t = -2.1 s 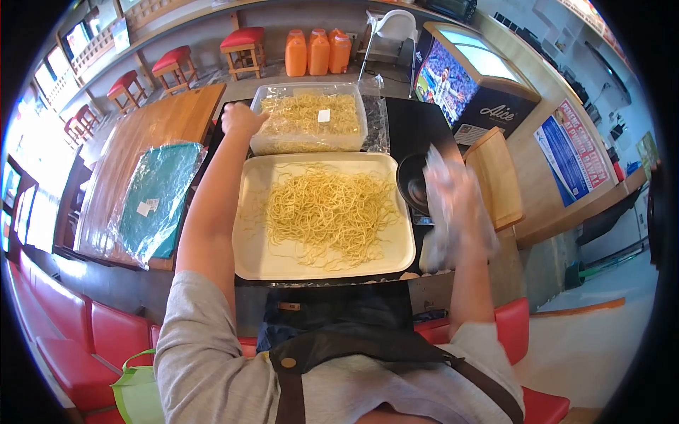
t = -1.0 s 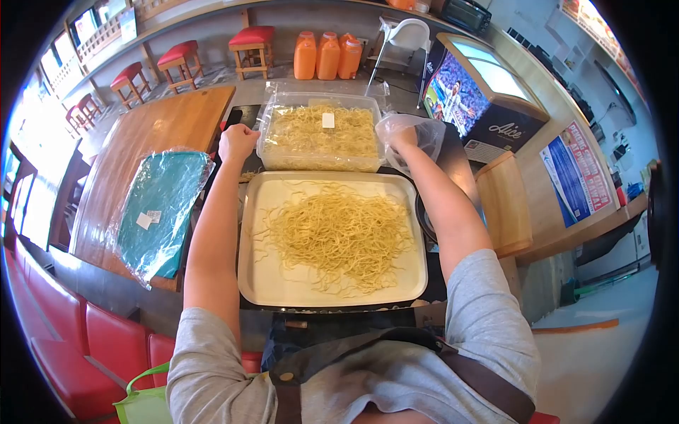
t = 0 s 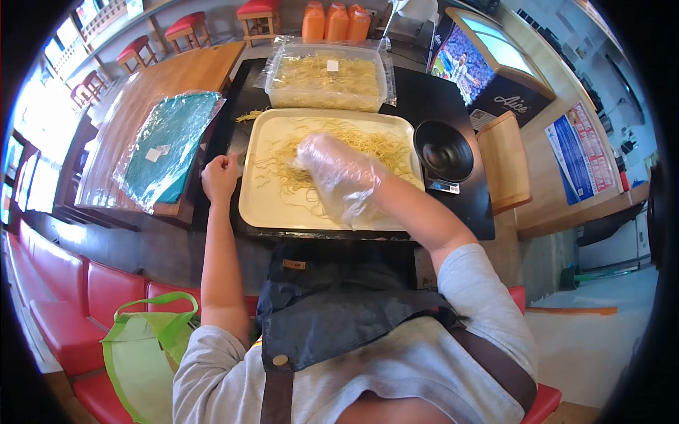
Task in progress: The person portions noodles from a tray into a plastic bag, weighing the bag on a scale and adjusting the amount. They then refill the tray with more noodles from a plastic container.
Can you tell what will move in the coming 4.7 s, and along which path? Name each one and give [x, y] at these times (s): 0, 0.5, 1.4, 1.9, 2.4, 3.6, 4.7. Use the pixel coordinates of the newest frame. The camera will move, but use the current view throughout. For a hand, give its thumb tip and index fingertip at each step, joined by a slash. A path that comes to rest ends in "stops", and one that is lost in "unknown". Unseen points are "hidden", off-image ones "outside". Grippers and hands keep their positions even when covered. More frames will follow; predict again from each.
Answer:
large handful of yellow noodles: [306, 161] [344, 90] [379, 65] [361, 140] hidden hidden hidden
left hand: [234, 150]/[230, 164] [223, 159]/[222, 169] [226, 161]/[224, 170] [226, 161]/[224, 169] [227, 161]/[224, 169] [349, 108]/[364, 111] [298, 135]/[299, 131]
right hand: [299, 157]/[307, 156] [354, 37]/[348, 32] [409, 10]/outside [396, 85]/[385, 79] [369, 131]/[368, 128] [356, 80]/[348, 79] [268, 60]/[263, 64]

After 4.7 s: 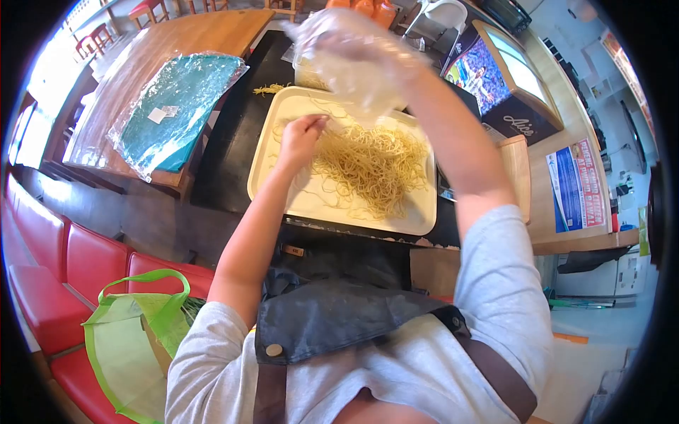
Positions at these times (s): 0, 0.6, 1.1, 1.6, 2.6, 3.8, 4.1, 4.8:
left hand: [324, 120]/[324, 115] [298, 133]/[299, 129] [282, 137]/[279, 138] [345, 137]/[345, 123] [357, 131]/[358, 131] [343, 125]/[346, 117] [286, 101]/[285, 97] [279, 131]/[280, 129]
right hand: [316, 34]/[308, 37] [278, 70]/[269, 58] [331, 119]/[322, 111] [355, 120]/[351, 113] [403, 125]/[400, 114] [455, 139]/[452, 129] [390, 164]/[398, 142] [441, 143]/[442, 131]

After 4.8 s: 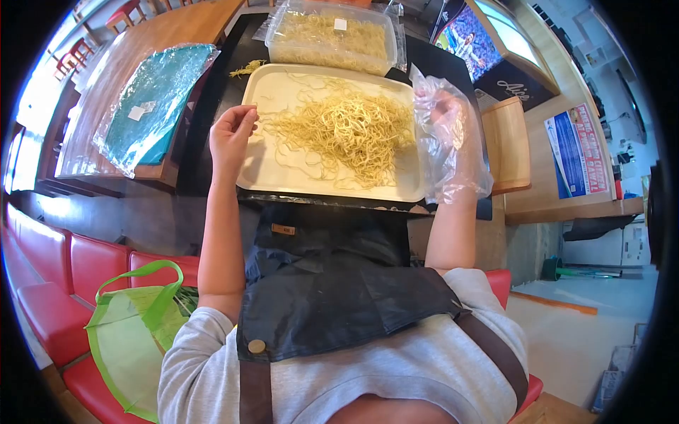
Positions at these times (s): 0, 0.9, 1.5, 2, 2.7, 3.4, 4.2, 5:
thin bunch of yellow noodles: hidden [401, 37] [388, 53] [379, 64] [459, 16] [378, 90] [359, 110] hidden
left hand: [252, 108]/[254, 106] [219, 128]/[221, 126] [221, 129]/[223, 127] [218, 129]/[220, 128] [223, 125]/[225, 123] [373, 105]/[374, 86] [350, 115]/[352, 110] [335, 107]/[329, 85]
right hand: [422, 100]/[423, 88] [454, 27]/[442, 15] [394, 113]/[390, 101] [415, 34]/[401, 24] [528, 7]/outside [400, 48]/[393, 37] [392, 102]/[388, 94] [418, 88]/[412, 81]

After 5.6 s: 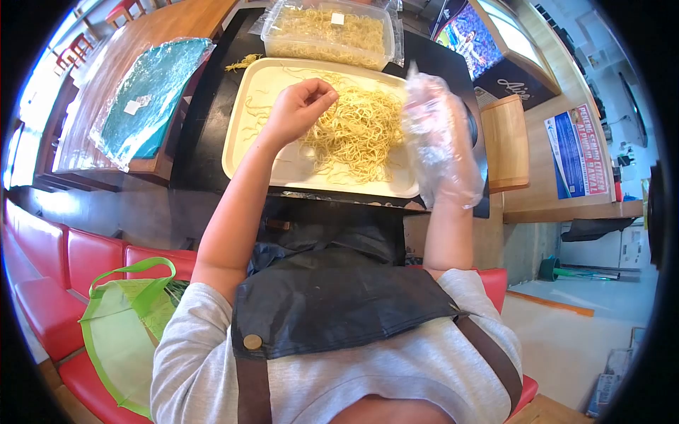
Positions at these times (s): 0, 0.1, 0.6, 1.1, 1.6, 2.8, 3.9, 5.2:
left hand: [335, 93]/[332, 95] [351, 90]/[348, 94] [295, 86]/[289, 86] [352, 98]/[352, 94] [358, 103]/[364, 99] [294, 111]/[295, 107] [294, 63]/[292, 58] [218, 117]/[215, 116]
right hand: [441, 95]/[429, 80] [380, 118]/[386, 89] [400, 117]/[400, 107] [404, 116]/[403, 101] [365, 105]/[362, 88] [299, 12]/[267, 17] [384, 87]/[378, 79] outside

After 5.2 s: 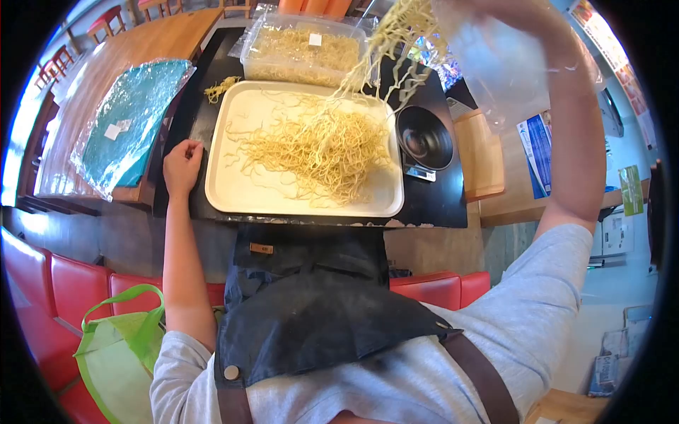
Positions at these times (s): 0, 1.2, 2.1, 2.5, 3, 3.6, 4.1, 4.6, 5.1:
handful of yellow noodles: [399, 37] hidden [509, 81] [429, 138] [448, 144] stops
right hand: outside [334, 104]/[327, 90] [572, 35]/[562, 17] [441, 129]/[441, 123] [368, 132]/[366, 119] [510, 50]/[502, 31] [440, 123]/[440, 114] [411, 100]/[405, 101] [527, 184]/[525, 171]

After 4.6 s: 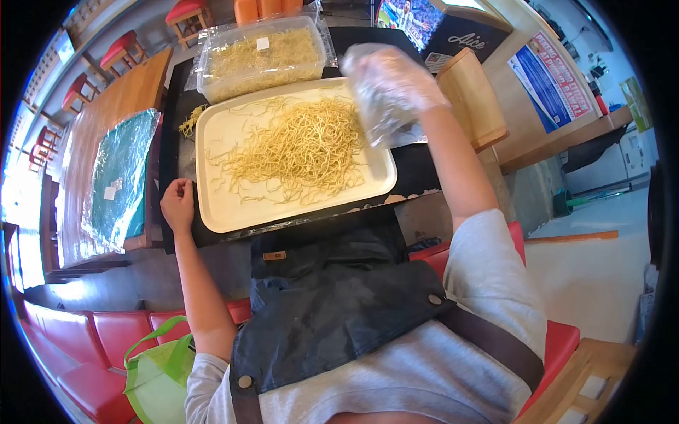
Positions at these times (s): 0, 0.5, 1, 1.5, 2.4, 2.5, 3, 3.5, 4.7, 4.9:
right hand: [365, 69]/[361, 71] [521, 120]/[515, 106] [388, 123]/[393, 114] [370, 20]/[355, 10] [422, 78]/[419, 68] [410, 85]/[408, 76] [399, 43]/[393, 37] [367, 74]/[365, 66] [334, 14]/[329, 7] [346, 44]/[339, 39]

